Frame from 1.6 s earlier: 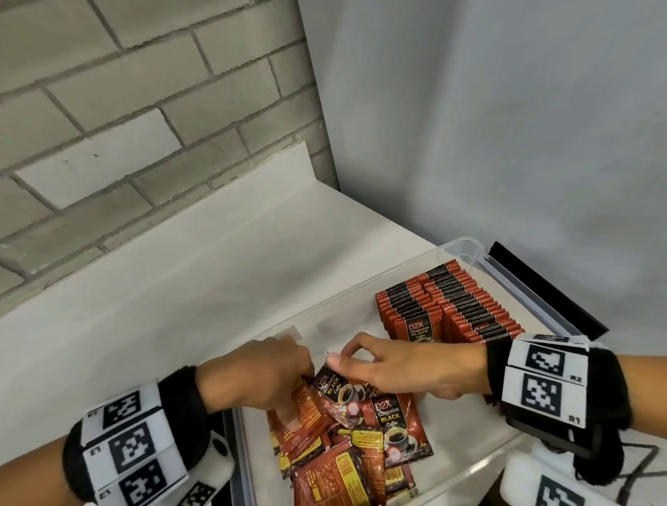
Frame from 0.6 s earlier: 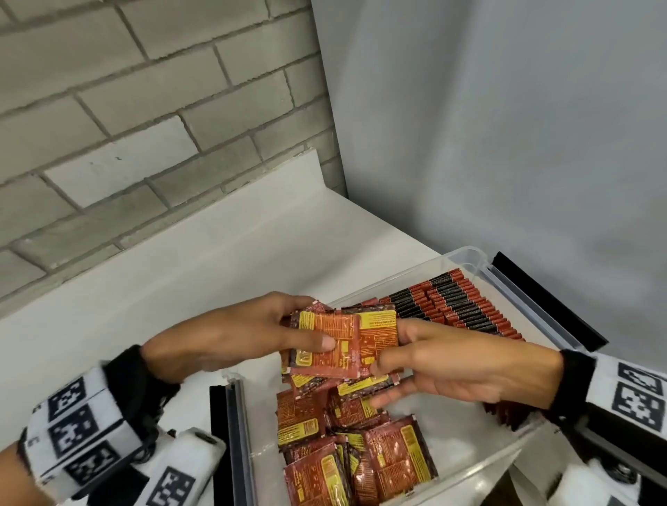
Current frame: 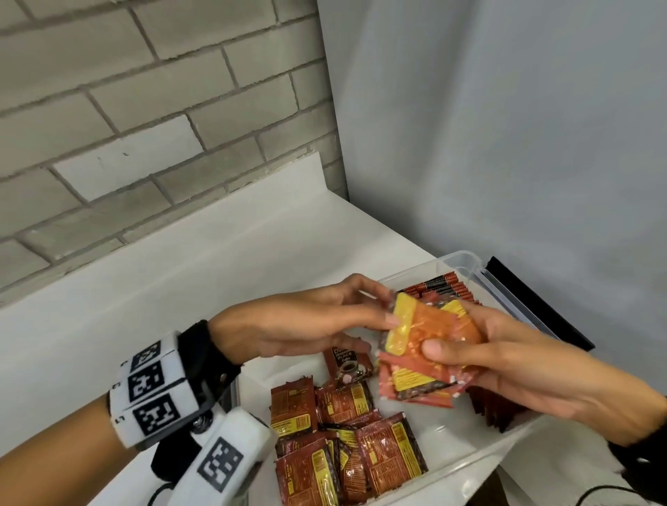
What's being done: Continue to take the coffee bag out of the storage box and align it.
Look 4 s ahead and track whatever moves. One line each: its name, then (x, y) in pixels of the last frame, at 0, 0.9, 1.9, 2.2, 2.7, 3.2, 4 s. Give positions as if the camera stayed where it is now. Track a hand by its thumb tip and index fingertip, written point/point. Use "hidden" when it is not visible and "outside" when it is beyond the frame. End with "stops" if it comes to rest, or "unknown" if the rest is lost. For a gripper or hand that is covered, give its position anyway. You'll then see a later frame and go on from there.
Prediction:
stack of red coffee bags: (427, 349) (483, 325) (461, 324) (448, 344) (431, 313) (424, 308) (428, 308)
left hand: (401, 322)/(396, 303) (343, 378)/(346, 360) (437, 272)/(433, 262) (467, 308)/(495, 330) (435, 306)/(458, 291) (419, 301)/(429, 283) (420, 277)/(422, 271)
right hand: (423, 358)/(404, 326) (514, 353)/(454, 310) (463, 339)/(446, 289) (443, 355)/(435, 296) (460, 319)/(453, 281) (467, 314)/(458, 296) (455, 331)/(454, 297)

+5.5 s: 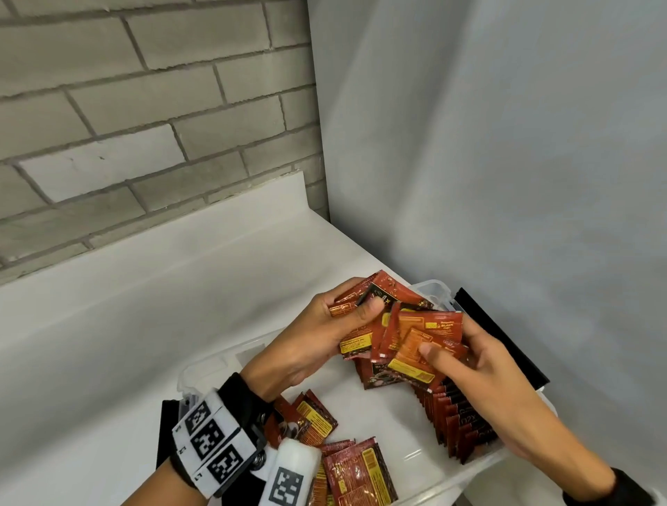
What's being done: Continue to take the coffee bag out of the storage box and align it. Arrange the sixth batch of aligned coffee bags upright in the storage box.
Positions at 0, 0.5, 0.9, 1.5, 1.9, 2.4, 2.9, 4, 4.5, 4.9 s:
stack of red coffee bags: (396, 329) (410, 334) (417, 330) (402, 343) (406, 343) (422, 361) (422, 362) (406, 364) (372, 331) (369, 333)
red D2X coffee bag: hidden hidden hidden hidden hidden hidden hidden hidden (414, 335) (422, 354)
left hand: (377, 299)/(388, 289) (391, 321)/(396, 304) (391, 333)/(395, 309) (411, 363)/(430, 326) (421, 359)/(435, 344) (447, 375)/(441, 336) (440, 334)/(457, 354) (430, 375)/(445, 363) (403, 309)/(422, 320) (404, 343)/(425, 328)
right hand: (419, 345)/(417, 316) (432, 335)/(438, 312) (442, 330)/(436, 303) (414, 356)/(407, 315) (415, 359)/(436, 294) (387, 420)/(409, 303) (396, 409)/(408, 312) (386, 432)/(400, 299) (427, 343)/(424, 316) (441, 357)/(421, 340)

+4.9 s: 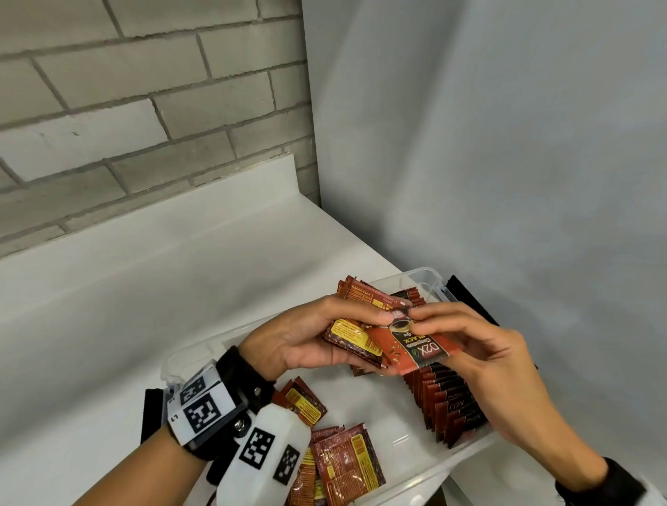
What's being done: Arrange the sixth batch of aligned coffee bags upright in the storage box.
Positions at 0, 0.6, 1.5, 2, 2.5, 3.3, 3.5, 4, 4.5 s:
stack of red coffee bags: (360, 321) (350, 292) (338, 274) (348, 278) (352, 278) (364, 306) (355, 304) (336, 276) (331, 269)
red D2X coffee bag: (415, 344) (405, 303) (366, 358) (368, 362) stops
red D2X coffee bag: hidden hidden hidden hidden (359, 278) (397, 274) (396, 305) (389, 283) (383, 297)
left hand: (396, 331)/(416, 315) (384, 296)/(395, 254) (351, 245)/(350, 239) (366, 259)/(366, 242) (374, 272)/(369, 240) (371, 251)/(404, 272) (390, 293)/(403, 274) (371, 269)/(367, 232) (342, 238)/(347, 234)
right hand: (433, 346)/(412, 329) (433, 341)/(413, 321) (384, 342)/(371, 338) (383, 346)/(370, 343) (399, 313)/(389, 313) (424, 288)/(424, 279) (421, 304)/(409, 296) (402, 301)/(389, 294) (407, 300)/(413, 298)

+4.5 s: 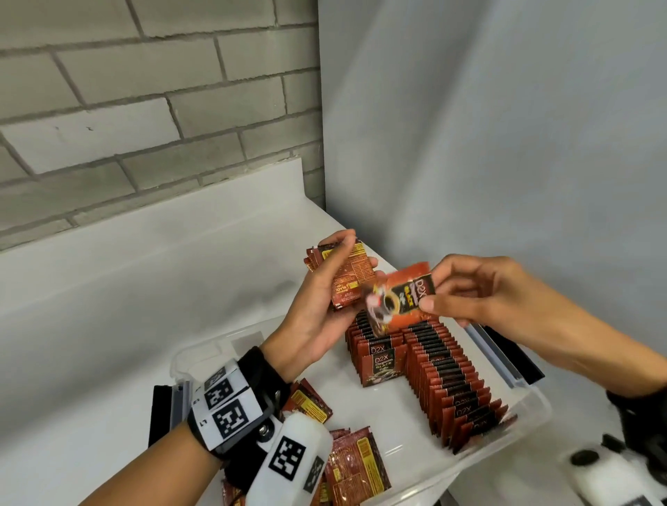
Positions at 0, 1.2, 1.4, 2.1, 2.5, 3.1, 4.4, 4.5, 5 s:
stack of red coffee bags: (344, 271) (357, 278) (358, 279) (351, 277) (368, 287) (349, 282) (352, 279) stops
red D2X coffee bag: (399, 299) (387, 371) (383, 367) (385, 368) (385, 368) (385, 368) hidden hidden hidden
red D2X coffee bag: hidden hidden hidden (385, 284) (400, 248) (392, 284) (385, 372) stops
left hand: (356, 241)/(361, 237) (373, 273)/(377, 238) (380, 277)/(379, 237) (393, 286)/(386, 235) (363, 241)/(398, 251) (388, 291)/(389, 239) (374, 259)/(379, 262) (373, 257)/(381, 262) (368, 264)/(373, 245)
right hand: (421, 303)/(427, 302) (391, 354)/(384, 354) (390, 354)/(384, 355) (409, 306)/(400, 299) (434, 269)/(421, 256) (419, 281)/(417, 264) (388, 363)/(390, 356) (387, 364)/(391, 356) (391, 356)/(386, 350)

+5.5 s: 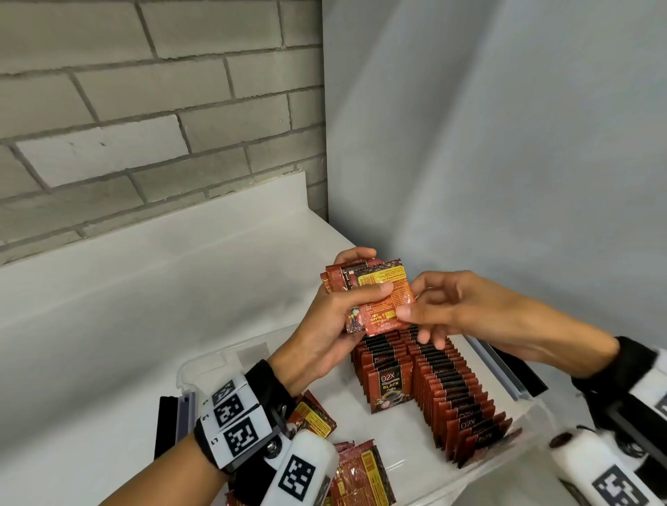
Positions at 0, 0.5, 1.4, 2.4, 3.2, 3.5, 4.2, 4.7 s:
stack of red coffee bags: (354, 292) (366, 293) (350, 287) (353, 287) (352, 291) (352, 291) (369, 295) (358, 294)
red D2X coffee bag: (384, 297) (410, 276) (396, 336) (393, 389) stops
red D2X coffee bag: hidden (368, 294) (354, 289) (357, 289) (382, 300) (385, 300) (409, 340) (386, 344)
left hand: (390, 290)/(381, 253) (360, 249)/(383, 258) (368, 262)/(372, 246) (364, 274)/(373, 248) (393, 290)/(392, 278) (394, 289)/(396, 281) (389, 266)/(400, 287) (376, 285)/(387, 287)
right hand: (398, 316)/(396, 312) (429, 285)/(428, 269) (415, 332)/(412, 327) (396, 383)/(394, 374) (408, 335)/(412, 318) (411, 328)/(411, 329) (427, 313)/(422, 313) (411, 334)/(405, 332)

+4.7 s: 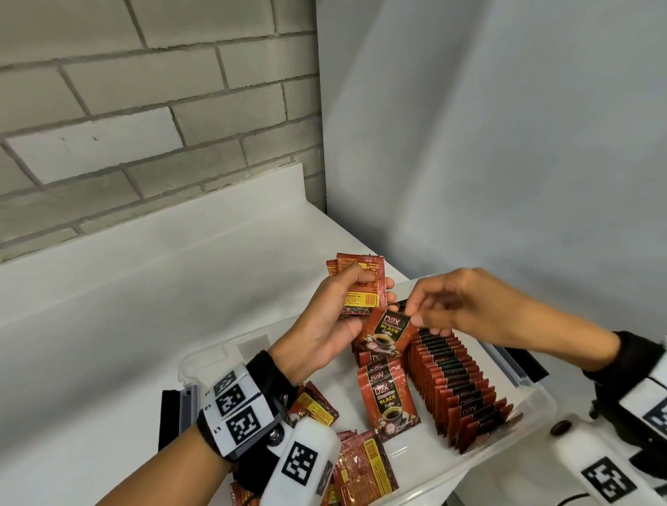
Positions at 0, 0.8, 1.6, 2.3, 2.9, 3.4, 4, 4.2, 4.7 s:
stack of red coffee bags: (357, 285) (346, 284) (351, 365) hidden hidden (376, 333) (361, 326) (356, 312) (352, 307)
red D2X coffee bag: (387, 334) (402, 418) (398, 381) hidden hidden (396, 382) stops
red D2X coffee bag: hidden hidden hidden hidden hidden (389, 337) (406, 333) (400, 319) (398, 309)
left hand: (375, 275)/(387, 277) (366, 274)/(374, 270) (375, 351)/(384, 351) unknown
right hand: (412, 323)/(406, 322) (407, 405)/(410, 401) (398, 416)/(388, 401) unknown

